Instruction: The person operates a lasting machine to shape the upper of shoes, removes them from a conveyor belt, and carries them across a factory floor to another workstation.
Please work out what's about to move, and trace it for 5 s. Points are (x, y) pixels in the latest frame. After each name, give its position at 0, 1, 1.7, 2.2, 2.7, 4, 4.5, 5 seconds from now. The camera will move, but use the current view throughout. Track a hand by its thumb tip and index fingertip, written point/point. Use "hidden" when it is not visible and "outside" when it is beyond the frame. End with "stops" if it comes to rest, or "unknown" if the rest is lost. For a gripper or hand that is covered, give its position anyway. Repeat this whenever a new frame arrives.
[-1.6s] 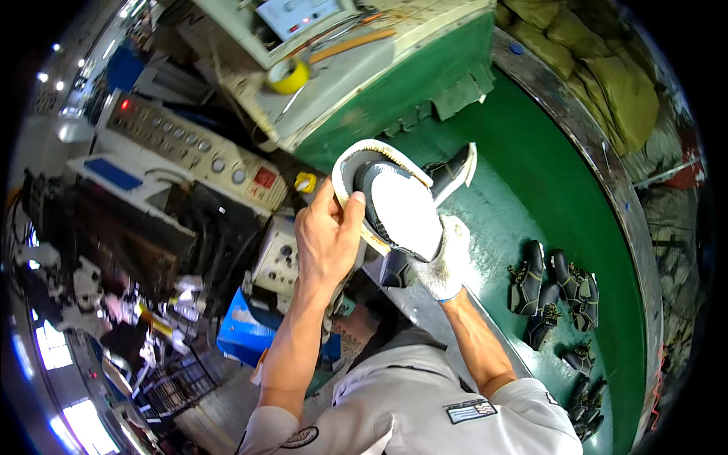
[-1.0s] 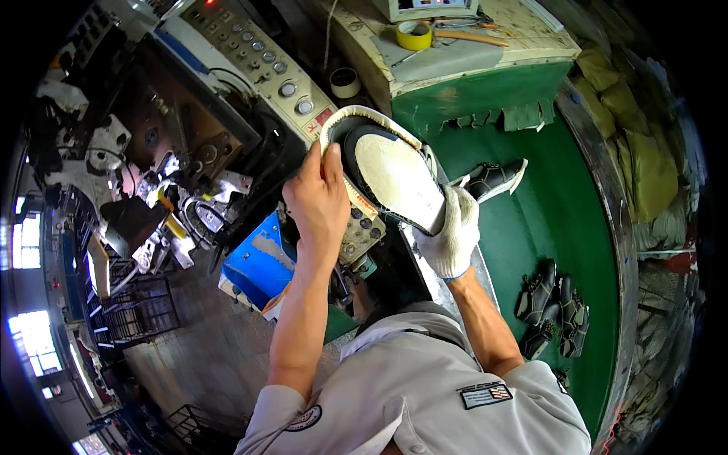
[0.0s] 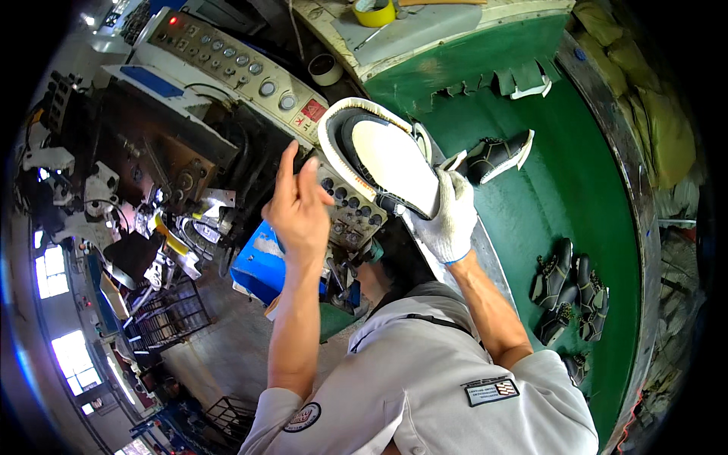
black shoe with white rim: (381, 159) (405, 189) (422, 200) (432, 159) (427, 172) stops
black shoe with white rim: (498, 157) (498, 157) (498, 157) (498, 157) (501, 159) (265, 247) (243, 256) (235, 251)
left hand: (313, 164)/(300, 144) (424, 189)/(400, 188) (422, 145)/(423, 146) (439, 197)/(422, 159) (412, 176)/(408, 151) (225, 245)/(227, 230) (228, 267)/(220, 262) (229, 260)/(242, 248)
right hand: (419, 208)/(440, 169) (420, 242)/(444, 200) (443, 248)/(465, 212) (417, 217)/(457, 192) (483, 159)/(499, 178) (297, 284)/(284, 249) (250, 242)/(251, 245) (232, 237)/(233, 233)

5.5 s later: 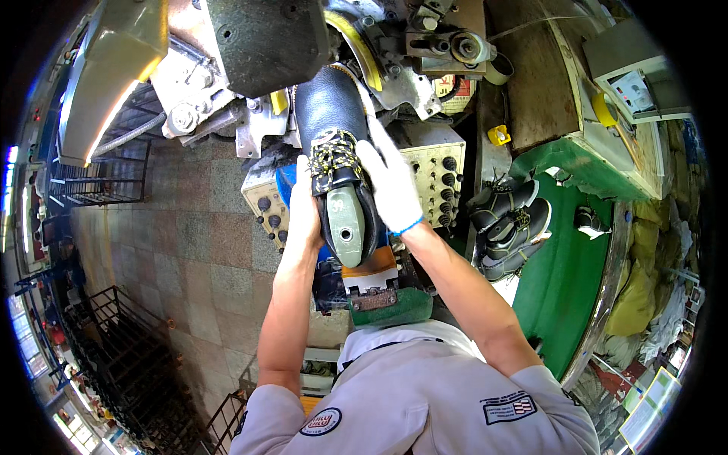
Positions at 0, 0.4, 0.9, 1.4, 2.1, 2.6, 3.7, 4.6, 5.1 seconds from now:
black shoe with white rim: (339, 165) (345, 162) (345, 165) (337, 167) (284, 180) hidden (310, 191) (327, 229) (331, 232)
black shoe with white rim: (590, 222) (590, 222) (590, 222) (590, 222) (590, 222) (589, 232) (569, 206) (534, 259) (502, 293)
left hand: (299, 160)/(334, 157) (307, 158)/(338, 156) (305, 161)/(341, 159) (289, 163)/(318, 166) (296, 172)/(243, 156) (318, 179)/(311, 198) (301, 243)/(283, 209) (312, 236)/(299, 231) (338, 234)/(326, 231)
right hand: (360, 144)/(371, 115) (369, 146)/(359, 148) (369, 150)/(356, 163) (373, 152)/(365, 154) (545, 263)/(538, 261) (579, 222)/(572, 236) (523, 245)/(577, 227) (496, 284)/(507, 275) (488, 298)/(488, 299)

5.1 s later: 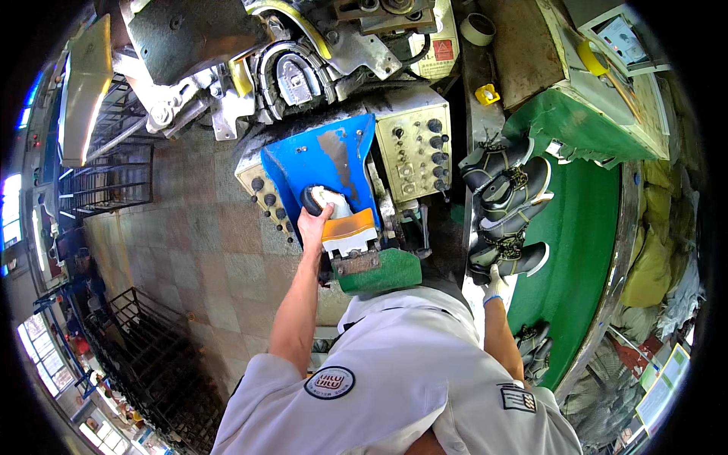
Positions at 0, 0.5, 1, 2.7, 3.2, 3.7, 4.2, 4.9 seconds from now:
black shoe with white rim: (514, 189) (514, 189) (514, 189) (480, 203) (399, 262) (175, 328) (169, 339) (170, 348)
black shoe with white rim: (326, 205) (313, 131) (523, 284) (522, 330) (522, 330) hidden hidden hidden
black shoe with white rim: (508, 258) (527, 264) (527, 264) (469, 252) (356, 332) (224, 365) (134, 277) (134, 277)
black shoe with white rim: (495, 163) (495, 163) (495, 163) hidden (232, 134) (158, 337) (141, 305) (157, 322)
black shoe with white rim: (514, 218) (514, 218) (514, 218) hidden hidden (220, 337) (177, 298) (187, 322)
left hand: (331, 205)/(320, 204) (308, 125)/(291, 105) (535, 230)/(521, 210) (527, 182)/(499, 167) (480, 243)/(424, 176) (149, 305)/(165, 302) (169, 331)/(178, 321) (169, 317)/(177, 309)
right hand: (494, 263)/(495, 265) (481, 231)/(502, 201) (544, 294)/(531, 282) (489, 226)/(485, 223) (416, 252)/(395, 231) (174, 351)/(173, 323) (144, 333)/(136, 302) (148, 333)/(155, 308)

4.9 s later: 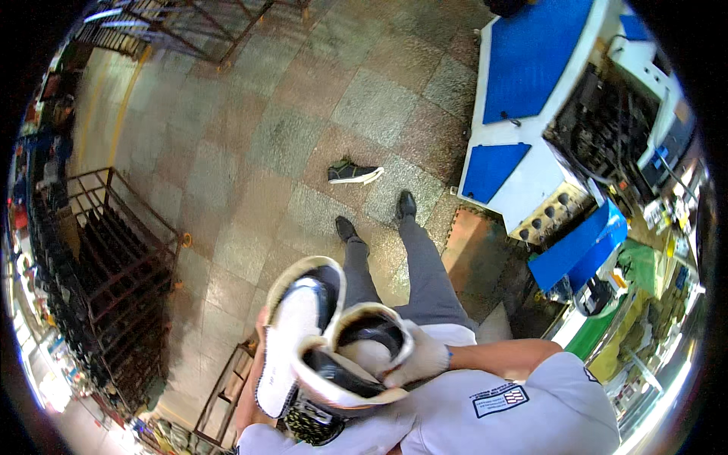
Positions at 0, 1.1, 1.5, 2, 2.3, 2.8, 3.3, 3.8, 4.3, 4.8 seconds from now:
black shoe with white rim: (336, 387) (407, 287) (410, 309) (369, 38) outside hidden hidden hidden hidden hidden
black shoe with white rim: (354, 173) (348, 176) (443, 153) (415, 27) outside outside hidden hidden hidden hidden
black shoe with white rim: (293, 330) (354, 279) (353, 263) (304, 45) outside hidden hidden hidden hidden hidden
black shoe with white rim: (372, 336) hidden hidden (431, 35) outside hidden hidden hidden hidden hidden
left hand: (267, 302)/(286, 290) (335, 283)/(348, 278) (324, 255)/(340, 246) (301, 42)/(326, 40) outside unknown
right hand: (378, 387)/(356, 319) (363, 185)/(363, 169) (470, 190)/(443, 175) (459, 44)/(422, 55) outside outside unknown

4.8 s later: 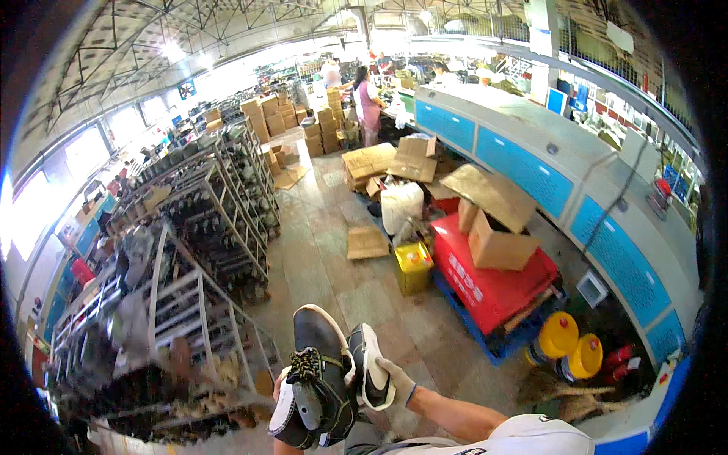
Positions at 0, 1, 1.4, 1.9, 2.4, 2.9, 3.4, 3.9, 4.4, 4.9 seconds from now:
black shoe with white rim: (321, 373) (289, 156) (302, 131) (319, 111) (352, 100) (383, 86) (402, 85) (395, 88) stops
black shoe with white rim: (370, 364) (313, 168) (321, 143) (332, 125) (360, 110) (394, 93) (412, 92) (399, 97) stops
black shoe with white rim: (288, 412) (271, 160) (287, 132) (307, 109) (339, 98) (369, 87) (390, 86) hidden hidden hidden
black shoe with white rim: hidden hidden hidden hidden hidden (372, 89) (391, 88) hidden hidden hidden
left hand: (278, 375)/(293, 367) (274, 156)/(281, 155) (292, 132)/(297, 132) (313, 107)/(317, 108) (346, 96)/(350, 97) (375, 83)/(379, 83) (392, 82)/(395, 82) (387, 84)/(388, 85) (387, 104)/(387, 106) (385, 86)/(385, 85)
right hand: (378, 359)/(358, 368) (310, 148)/(303, 153) (319, 126)/(312, 129) (331, 111)/(326, 112) (356, 97)/(353, 98) (388, 82)/(386, 84) (406, 82)/(405, 84) (388, 89)/(391, 94) (390, 105)/(389, 106) (371, 116)/(371, 118)

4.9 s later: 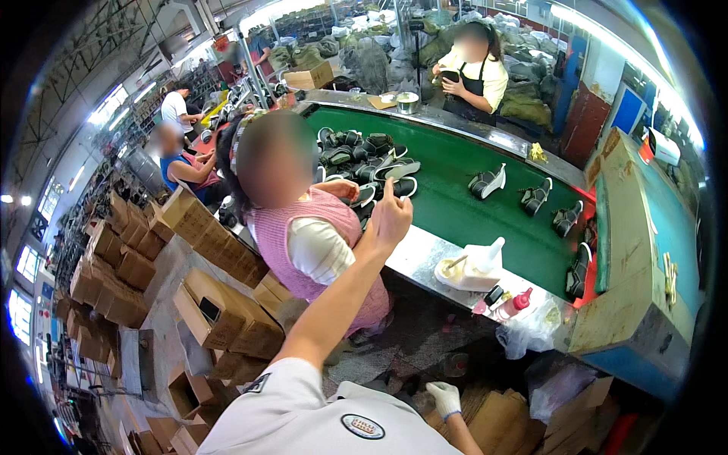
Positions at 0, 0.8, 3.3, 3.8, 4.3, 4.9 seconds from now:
left hand: (402, 208)/(387, 192) (401, 255)/(387, 230) unknown
right hand: (428, 385)/(426, 387) outside outside outside outside outside

